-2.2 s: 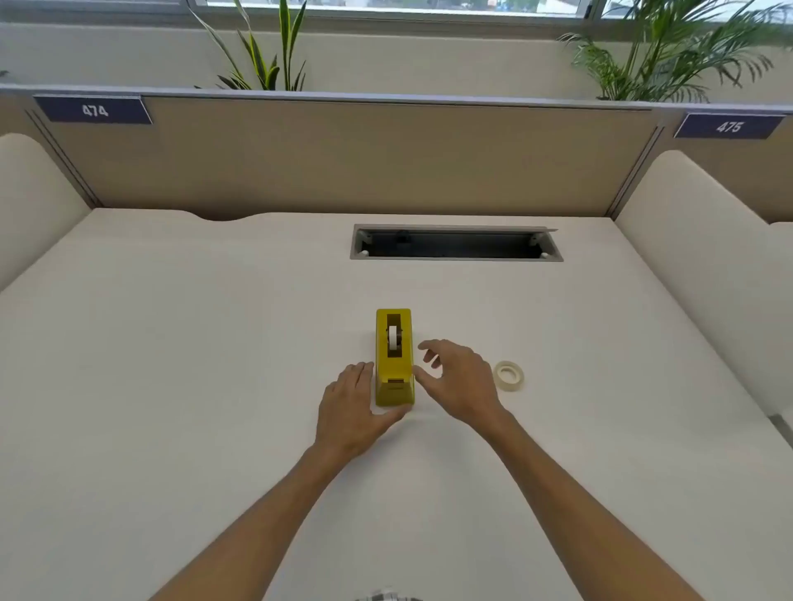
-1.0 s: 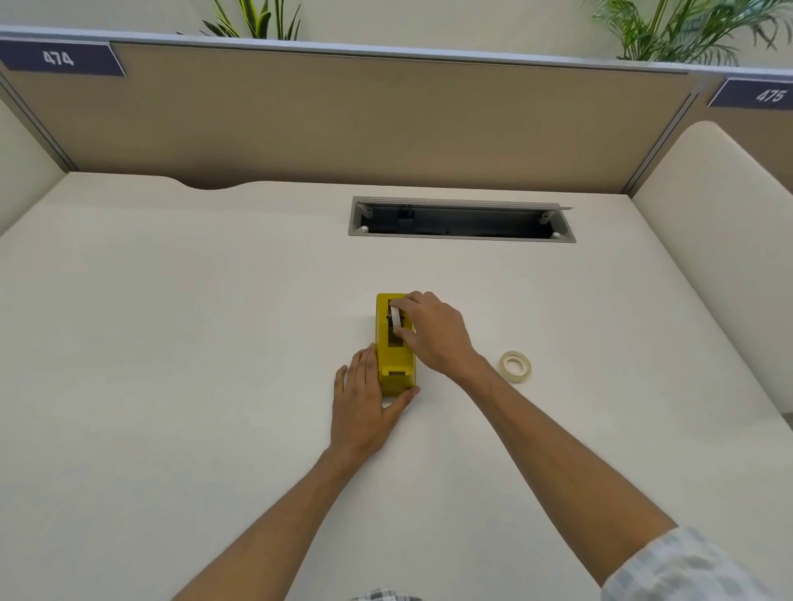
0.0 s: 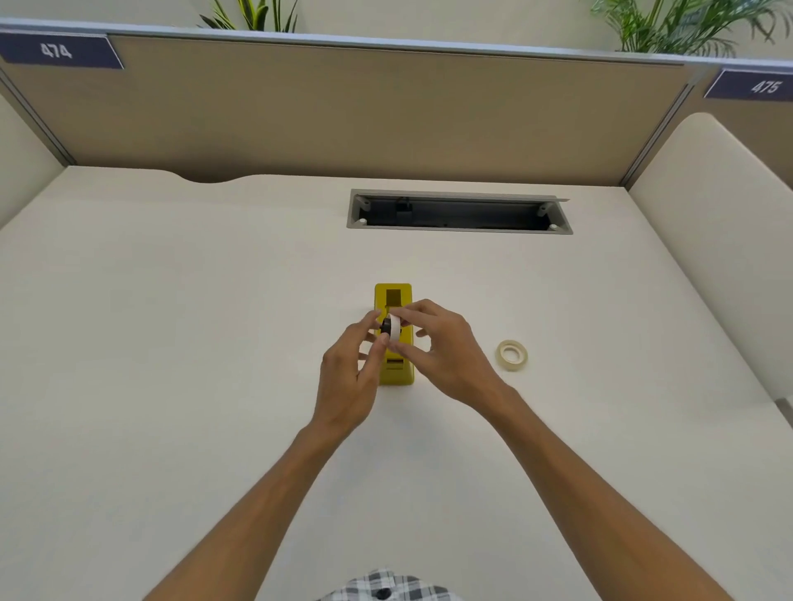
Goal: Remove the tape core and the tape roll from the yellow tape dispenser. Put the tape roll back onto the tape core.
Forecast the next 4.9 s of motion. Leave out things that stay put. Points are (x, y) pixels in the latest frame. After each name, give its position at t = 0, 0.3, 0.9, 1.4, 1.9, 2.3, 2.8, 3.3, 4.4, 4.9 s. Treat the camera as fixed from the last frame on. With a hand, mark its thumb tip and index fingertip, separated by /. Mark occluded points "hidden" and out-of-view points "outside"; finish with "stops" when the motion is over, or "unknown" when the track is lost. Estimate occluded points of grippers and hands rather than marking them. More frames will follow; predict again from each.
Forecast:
black tape core: (388, 326) (391, 335) (381, 335) (386, 341) (392, 347) (405, 354) (405, 354) (388, 352) (419, 361) (421, 358)
thin white tape roll: (395, 328) (398, 336) (433, 349) (452, 362) stops
cream tape roll: (512, 354) (512, 354) (512, 354) (512, 354) (512, 354) (512, 354) (512, 354) (512, 355) (427, 364) (420, 357)
left hand: (382, 335)/(381, 310) (383, 343)/(390, 322) (371, 342)/(374, 316) (378, 349)/(383, 324) (387, 356)/(393, 333) (401, 367)/(404, 333) (402, 359)/(406, 337) (386, 360)/(391, 335) (413, 374)/(418, 348) (411, 370)/(412, 344)
right hand: (390, 343)/(389, 312) (392, 353)/(391, 321) (423, 365)/(423, 335) (443, 374)/(453, 345) (432, 351)/(438, 337) (416, 346)/(407, 343) (443, 347)/(447, 332) (503, 362)/(521, 343) (426, 379)/(429, 341) (412, 368)/(432, 343)

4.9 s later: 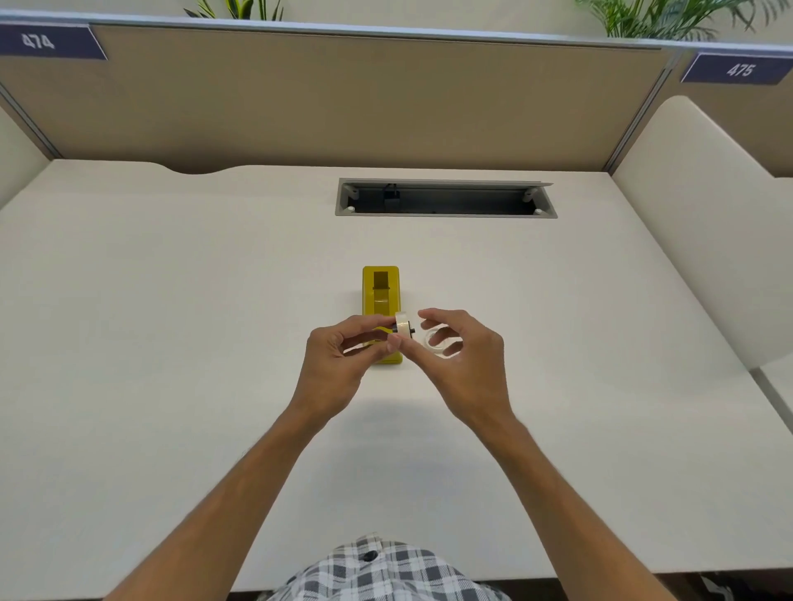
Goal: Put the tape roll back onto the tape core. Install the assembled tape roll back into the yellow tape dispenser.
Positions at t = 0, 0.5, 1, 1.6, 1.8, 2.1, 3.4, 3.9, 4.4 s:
black tape core: (404, 328) (396, 331) (390, 327) (385, 304) (384, 291) (378, 281) hidden hidden (377, 295)
cream tape roll: (403, 327) (400, 329) (397, 326) (387, 299) (386, 288) (379, 276) (379, 284) stops
left hand: (395, 342)/(395, 318) (404, 354)/(390, 303) (400, 348)/(396, 302) (358, 353)/(340, 316) (343, 359)/(322, 329) (339, 359)/(319, 332) (339, 360)/(319, 331) (352, 314)/(345, 286) (380, 301)/(377, 278)
right hand: (394, 337)/(415, 316) (390, 328)/(398, 327) (390, 327)/(400, 328) (384, 302)/(392, 307) (383, 290)/(389, 300) (379, 281)/(387, 295) (378, 289)/(384, 283) (379, 286)/(379, 283) (383, 286)/(386, 289)

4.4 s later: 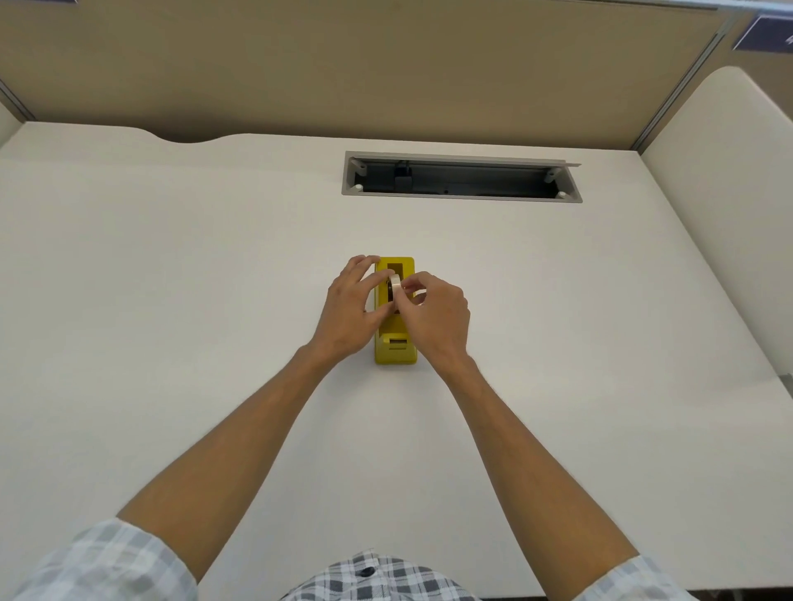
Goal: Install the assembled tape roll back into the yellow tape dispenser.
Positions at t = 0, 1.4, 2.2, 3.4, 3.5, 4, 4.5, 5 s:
left hand: (395, 298)/(391, 272) (401, 292)/(397, 268) (400, 299)/(403, 275) (404, 297)/(390, 248) stops

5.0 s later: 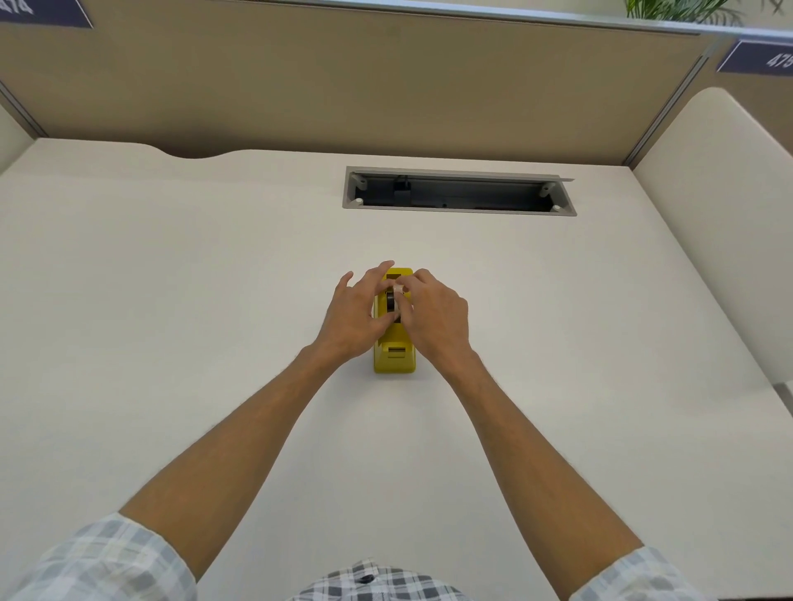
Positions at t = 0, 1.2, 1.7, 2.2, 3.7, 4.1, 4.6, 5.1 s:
left hand: (402, 304)/(389, 258) (397, 303)/(404, 283) (395, 303)/(401, 281) (392, 299)/(403, 281) (390, 288)/(400, 281) (395, 283)/(402, 281) (403, 296)/(403, 283) (401, 296)/(402, 282)
right hand: (404, 285)/(400, 285) (410, 302)/(413, 306) (410, 309)/(413, 312) (413, 312)/(415, 317) (411, 329)/(413, 333) stops

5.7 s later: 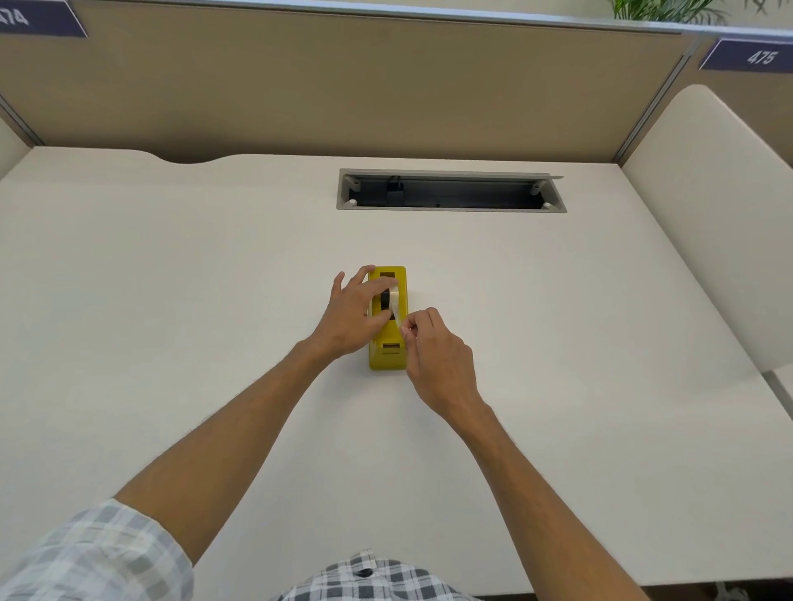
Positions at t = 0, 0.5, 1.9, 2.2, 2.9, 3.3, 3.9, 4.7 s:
left hand: (390, 307)/(396, 279) (395, 304)/(396, 284) (395, 306)/(388, 279) (396, 300)/(390, 279) (393, 294)/(377, 264) stops
right hand: (406, 324)/(410, 328) (410, 287)/(415, 290) (395, 282)/(399, 271) (391, 287)/(399, 275) (395, 275)/(398, 277) (396, 274)/(406, 264) (388, 284)/(395, 275) (382, 306)/(388, 283)

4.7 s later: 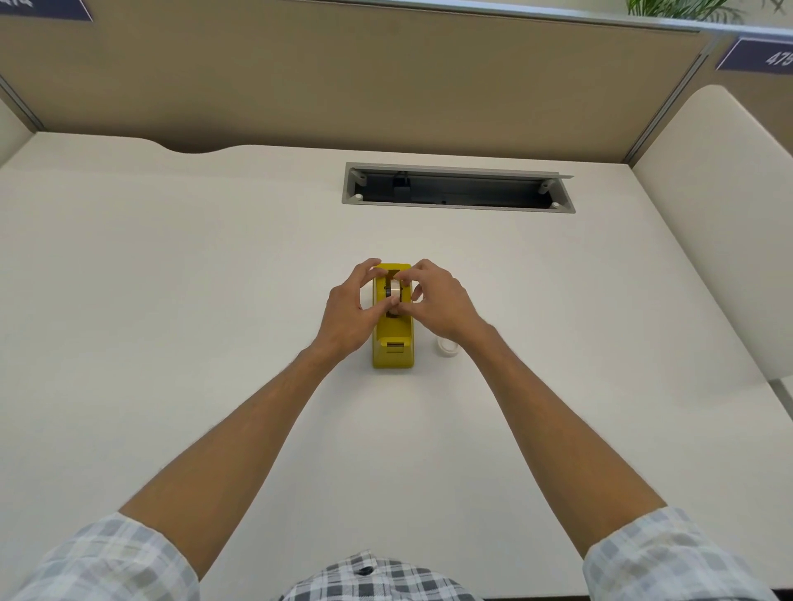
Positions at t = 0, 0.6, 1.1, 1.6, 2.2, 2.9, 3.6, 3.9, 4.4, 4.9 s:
left hand: (395, 296)/(379, 260) (395, 308)/(381, 275) (398, 300)/(381, 277) (390, 305)/(404, 284) (394, 309)/(399, 279) (402, 292)/(394, 282) (393, 289)/(399, 273) stops
right hand: (387, 304)/(393, 280) (391, 303)/(395, 277) (391, 299)/(395, 282) (384, 299)/(405, 281) (401, 305)/(401, 289) (399, 293)/(410, 291) (394, 295)/(405, 297) (391, 294)/(401, 299) stops

